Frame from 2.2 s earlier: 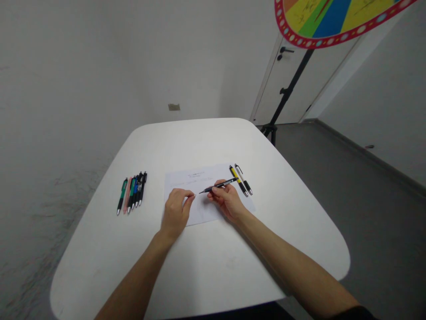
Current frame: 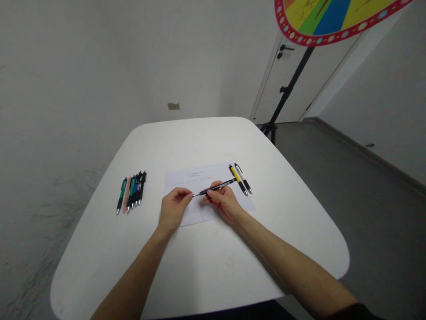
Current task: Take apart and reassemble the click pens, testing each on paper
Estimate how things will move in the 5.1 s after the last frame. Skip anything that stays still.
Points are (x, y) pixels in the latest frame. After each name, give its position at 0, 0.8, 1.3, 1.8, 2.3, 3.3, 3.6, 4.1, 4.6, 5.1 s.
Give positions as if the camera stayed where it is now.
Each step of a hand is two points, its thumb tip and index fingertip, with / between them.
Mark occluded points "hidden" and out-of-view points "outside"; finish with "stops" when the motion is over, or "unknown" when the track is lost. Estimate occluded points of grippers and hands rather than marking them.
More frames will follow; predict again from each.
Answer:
left hand: (193, 195)/(190, 194) (198, 195)/(193, 196) (195, 198)/(196, 197) (198, 198)/(199, 196) (198, 200)/(197, 205) (200, 200)/(196, 191) (195, 197)/(195, 200) (194, 196)/(196, 204) (196, 197)/(197, 205) (199, 202)/(196, 203)
right hand: (207, 191)/(213, 188) (205, 193)/(208, 189) (205, 193)/(207, 191) (206, 193)/(207, 191) (205, 195)/(206, 192) stops

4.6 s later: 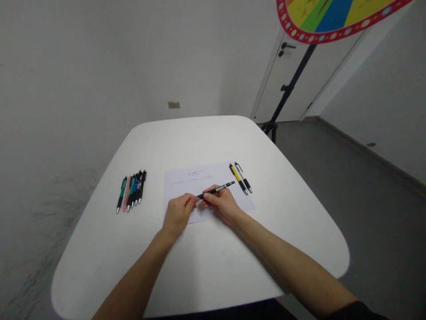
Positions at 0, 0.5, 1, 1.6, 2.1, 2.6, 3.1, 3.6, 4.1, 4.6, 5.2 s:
slim black click pen: (215, 190) (215, 190) (215, 189) (215, 190) (216, 191) (203, 183) (198, 179) stops
yellow and black click pen: (238, 179) (238, 179) (238, 179) (238, 179) (238, 179) (238, 179) (238, 179) (233, 176) (247, 168) (248, 175) (242, 172)
left hand: (196, 196)/(197, 205) (199, 201)/(196, 202) (198, 200)/(197, 203) (197, 199)/(198, 203) (199, 201)/(197, 201) (190, 196)/(190, 196) (186, 194)/(186, 195) stops
right hand: (203, 195)/(205, 193) (204, 194)/(205, 194) (205, 192)/(207, 194) (204, 195)/(205, 193) (202, 194)/(206, 197) (204, 194)/(207, 193) (227, 177)/(227, 177) (237, 180)/(235, 177) (236, 170)/(241, 168) (267, 158)/(252, 179) (239, 157)/(226, 171)

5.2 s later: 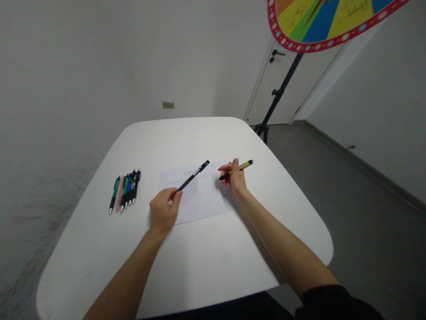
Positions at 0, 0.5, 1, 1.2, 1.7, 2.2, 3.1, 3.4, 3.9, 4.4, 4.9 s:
slim black click pen: (191, 178) (191, 178) (192, 178) (191, 179) (192, 179) (197, 181) (211, 191) stops
yellow and black click pen: (236, 170) (227, 170) (226, 171) (230, 170) (227, 176) stops
left hand: (180, 192)/(179, 193) (180, 192)/(179, 193) (180, 192)/(180, 193) (181, 192)/(179, 193) (181, 193)/(180, 193) (183, 194)/(183, 195) (191, 200)/(192, 204) (192, 201)/(193, 201) (196, 201)/(193, 194) (196, 201)/(192, 206) (197, 203)/(194, 201)
right hand: (234, 156)/(221, 170) (213, 170)/(217, 174) (215, 172)/(217, 175) (217, 168)/(220, 174) (225, 176)/(230, 175) (218, 179)/(222, 176) (202, 191)/(206, 194) (202, 190)/(207, 194) (203, 189)/(208, 193) (202, 192)/(206, 195) (203, 188)/(208, 196)

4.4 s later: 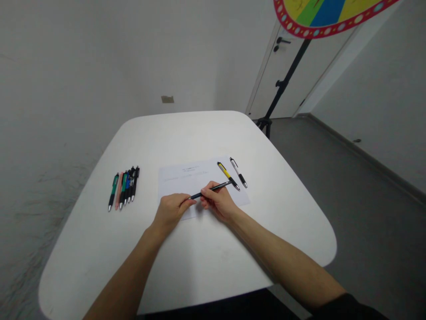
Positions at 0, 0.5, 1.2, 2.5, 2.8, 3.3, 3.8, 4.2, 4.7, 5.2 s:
slim black click pen: (210, 190) (211, 189) (212, 188) (210, 188) (211, 188) (212, 188) (225, 181) (232, 182) stops
left hand: (195, 198)/(191, 204) (196, 201)/(193, 198) (192, 195)/(193, 199) (193, 196)/(193, 195) (193, 196)/(192, 198) (194, 197)/(193, 201) (197, 200)/(192, 194) (194, 203)/(189, 190) stops
right hand: (201, 190)/(206, 192) (202, 185)/(208, 193) (202, 185)/(208, 191) (202, 186)/(207, 191) (202, 186)/(207, 191) (203, 184)/(207, 191) (243, 160)/(235, 174) (251, 164)/(249, 181) (250, 163)/(248, 178) (254, 160)/(245, 177)

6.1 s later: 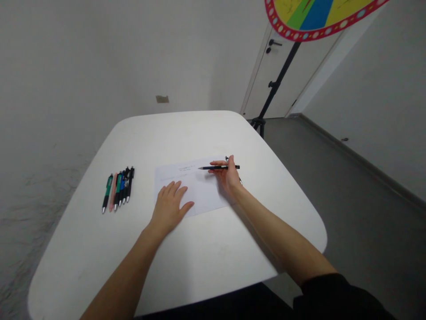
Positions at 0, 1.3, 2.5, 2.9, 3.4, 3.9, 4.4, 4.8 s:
slim black click pen: (219, 167) (223, 164) (226, 164) (236, 157) (250, 156) (248, 151) (226, 166) (231, 168)
right hand: (229, 152)/(217, 164) (213, 168)/(214, 169) (214, 165)/(216, 169) (225, 155)/(229, 161) (262, 143)/(249, 161) (250, 143)/(241, 154) (228, 168)/(224, 165) (230, 169)/(227, 166)

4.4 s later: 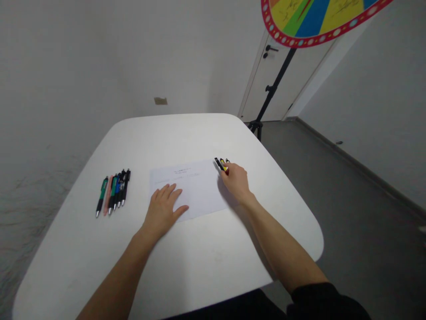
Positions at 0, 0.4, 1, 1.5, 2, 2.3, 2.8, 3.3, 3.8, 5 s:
black click pen with silver tip: (126, 187) (126, 187) (126, 187) (126, 187) (126, 184) (130, 184) (174, 185) (202, 189) (216, 191) (209, 191)
left hand: (185, 204)/(181, 191) (185, 205)/(181, 191) (183, 205)/(179, 191) (181, 203)/(178, 191) (131, 189)/(118, 188) (130, 189)/(122, 190) (167, 191)/(166, 191) (184, 202)/(183, 199) (186, 205)/(184, 203) (194, 213)/(189, 206)
right hand: (224, 171)/(221, 168) (227, 172)/(224, 169) (228, 173)/(225, 170) (224, 173)/(223, 169) (210, 181)/(211, 178) (211, 181)/(211, 179) (192, 191)/(192, 184) (214, 167)/(212, 182) (233, 164)/(229, 185) (225, 167)/(223, 185)

